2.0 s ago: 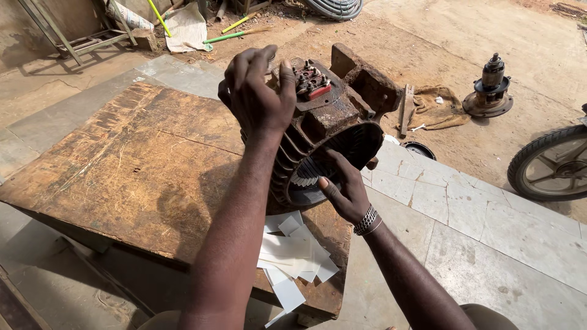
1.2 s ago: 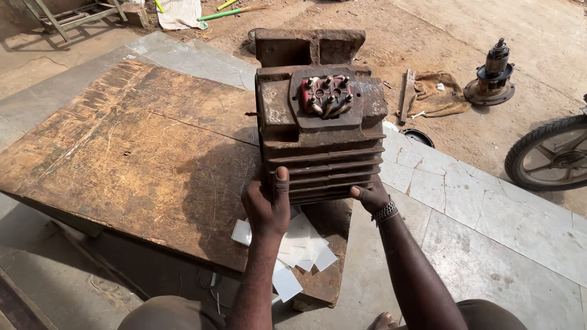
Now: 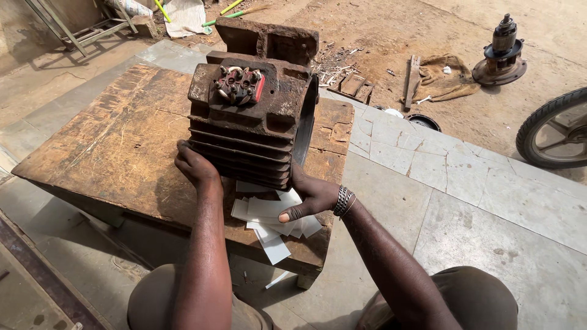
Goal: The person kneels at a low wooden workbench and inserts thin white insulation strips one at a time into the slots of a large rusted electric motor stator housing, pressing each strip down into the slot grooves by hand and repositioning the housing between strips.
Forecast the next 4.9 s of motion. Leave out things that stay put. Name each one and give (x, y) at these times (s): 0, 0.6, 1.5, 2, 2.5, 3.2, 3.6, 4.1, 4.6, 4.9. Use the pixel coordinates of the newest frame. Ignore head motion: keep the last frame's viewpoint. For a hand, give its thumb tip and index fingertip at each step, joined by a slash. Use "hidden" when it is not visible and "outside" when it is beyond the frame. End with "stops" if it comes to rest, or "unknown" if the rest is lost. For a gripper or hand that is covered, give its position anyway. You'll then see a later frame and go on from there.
rusted motor stator housing: (254, 110) (275, 104) (281, 88) stops
white insulation strip: hidden hidden (252, 178) (203, 176) (279, 188) (297, 179) (290, 160) (290, 157) (297, 152) (288, 146)
left hand: (177, 135)/(199, 141) (204, 53)/(216, 65) (205, 95)/(192, 79) (206, 160)/(209, 149) (285, 185)/(290, 180) (289, 173)/(294, 172) (298, 174)/(294, 165) (300, 163)/(307, 154) (301, 150)/(311, 147) (282, 152)/(297, 155)
right hand: (286, 222)/(280, 153) (200, 190)/(235, 127) (209, 182)/(217, 187) (214, 182)/(207, 152) (290, 197)/(285, 169) (291, 151)/(297, 146) (291, 145)/(297, 142) (292, 143)/(298, 139) (298, 165)/(310, 162) (292, 151)/(299, 152)

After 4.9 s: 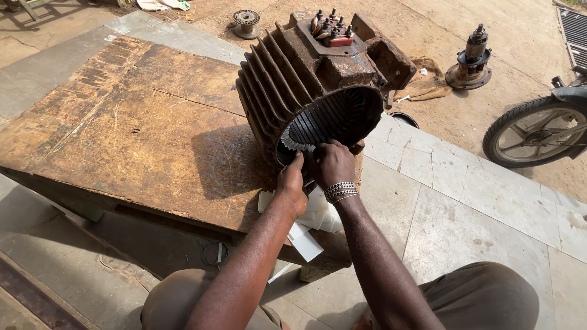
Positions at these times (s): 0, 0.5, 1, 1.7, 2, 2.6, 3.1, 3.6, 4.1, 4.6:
white insulation strip: hidden hidden hidden hidden hidden hidden (295, 196) (287, 198) (303, 186) (308, 189)
left hand: (298, 155)/(310, 158) (295, 156)/(301, 162) (296, 160)/(293, 164) (297, 158)/(300, 163) (294, 156)/(297, 160) (293, 153)/(291, 157) (293, 150)/(297, 142) (294, 154)/(297, 144) (300, 189)/(312, 174) (289, 194)/(301, 180)
right hand: (311, 154)/(317, 156) (313, 150)/(315, 151) (307, 154)/(313, 155) (317, 196)/(310, 161) (314, 190)/(307, 158) (310, 190)/(305, 154) (300, 205)/(294, 183) (285, 212)/(287, 187) (306, 198)/(298, 175) (305, 208)/(291, 168)

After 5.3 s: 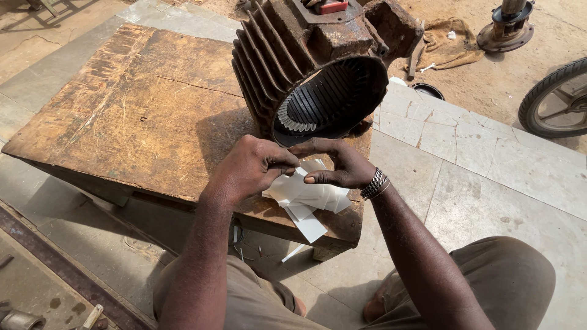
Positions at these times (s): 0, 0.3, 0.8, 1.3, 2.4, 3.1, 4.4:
white insulation strip: (303, 172) (316, 172) (322, 168) (330, 133) (329, 137) (325, 133) (318, 129)
left hand: (291, 172)/(300, 161) (311, 178)/(316, 168) (307, 170)/(318, 166) (317, 150)/(318, 142) (321, 136)/(328, 132) (302, 132)/(323, 135) (298, 126)/(310, 136)
right hand: (305, 185)/(293, 154) (317, 185)/(309, 158) (321, 181)/(320, 156) (327, 132)/(334, 125) (327, 157)/(336, 145) (323, 148)/(334, 145) (329, 175)/(320, 135)

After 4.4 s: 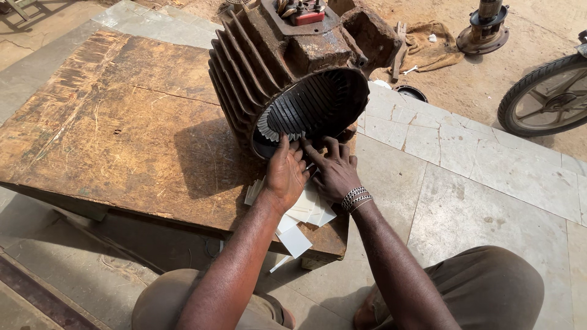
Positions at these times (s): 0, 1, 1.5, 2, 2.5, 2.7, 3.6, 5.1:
white insulation strip: hidden hidden hidden (318, 166) (343, 152) (335, 149) (318, 167) (322, 157)
left hand: (281, 135)/(294, 144) (291, 142)/(304, 143) (291, 144)/(305, 144) (299, 138)/(305, 138) (302, 138)/(308, 129) (308, 148)/(319, 137) (311, 164)/(317, 159) (320, 152)/(320, 141)
right hand: (314, 183)/(304, 143) (251, 76)/(253, 66) (271, 83)/(273, 73) (327, 145)/(330, 142) (342, 131)/(337, 128) (330, 132)/(327, 124) (321, 175)/(317, 151) (315, 136)/(319, 128)

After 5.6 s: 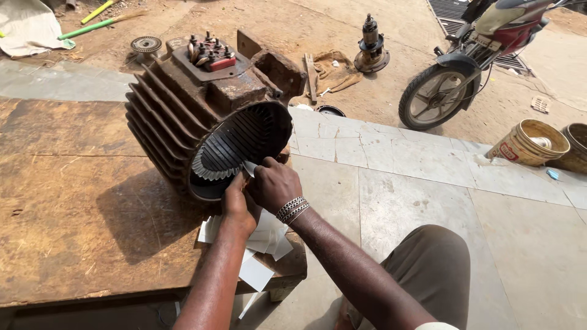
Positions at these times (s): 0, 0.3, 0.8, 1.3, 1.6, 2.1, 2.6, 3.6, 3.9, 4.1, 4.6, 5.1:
white insulation strip: (250, 169) (245, 168) (250, 169) (245, 163) (248, 163) (244, 162) stops
white insulation strip: hidden hidden hidden hidden hidden hidden hidden hidden (267, 210) (266, 212) (277, 188) (274, 201)
left hand: (240, 169)/(254, 166) (217, 172)/(247, 167) (228, 169)/(245, 165) (227, 166)/(251, 165) (228, 167)/(240, 169) (223, 166)/(241, 170) (224, 165)/(238, 168) (218, 156)/(239, 158) (215, 164)/(222, 165) (224, 168)/(229, 165) (227, 187)/(246, 167) (261, 210)/(268, 199)
right hand: (250, 185)/(260, 179) (242, 183)/(253, 170) (251, 174)/(256, 163) (251, 171)/(255, 166) (266, 192)/(254, 171) (262, 194)/(250, 166) (261, 193)/(248, 164) (255, 190)/(234, 157) (266, 192)/(264, 183) (266, 226)/(258, 197) (287, 183)/(287, 187) (270, 222)/(260, 190)

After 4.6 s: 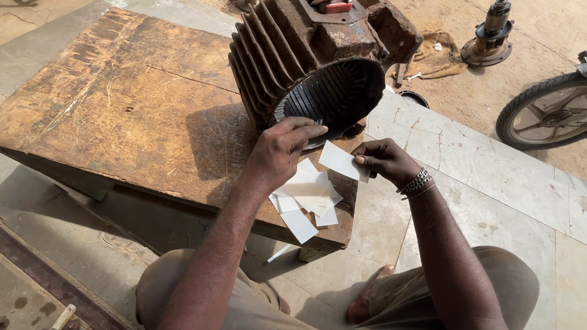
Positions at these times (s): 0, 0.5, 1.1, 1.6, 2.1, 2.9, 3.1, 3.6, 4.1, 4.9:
white insulation strip: (343, 161) (339, 173) (325, 172) (341, 130) (341, 141) (341, 137) (335, 130) (332, 126) stops
left hand: (299, 145)/(323, 130) (324, 177)/(335, 168) (322, 171)/(333, 165) (327, 137)/(332, 138) (338, 152)/(345, 145) (335, 132)/(338, 131) (332, 121)/(341, 128) (314, 124)/(325, 128) stops
right hand: (355, 159)/(354, 164) (329, 191)/(328, 157) (332, 182)/(331, 156) (333, 124)/(339, 119) (330, 122)/(333, 118) (338, 155)/(339, 137) (333, 147)/(347, 141) (330, 141)/(342, 139) (330, 139)/(336, 137) (328, 165)/(330, 128)

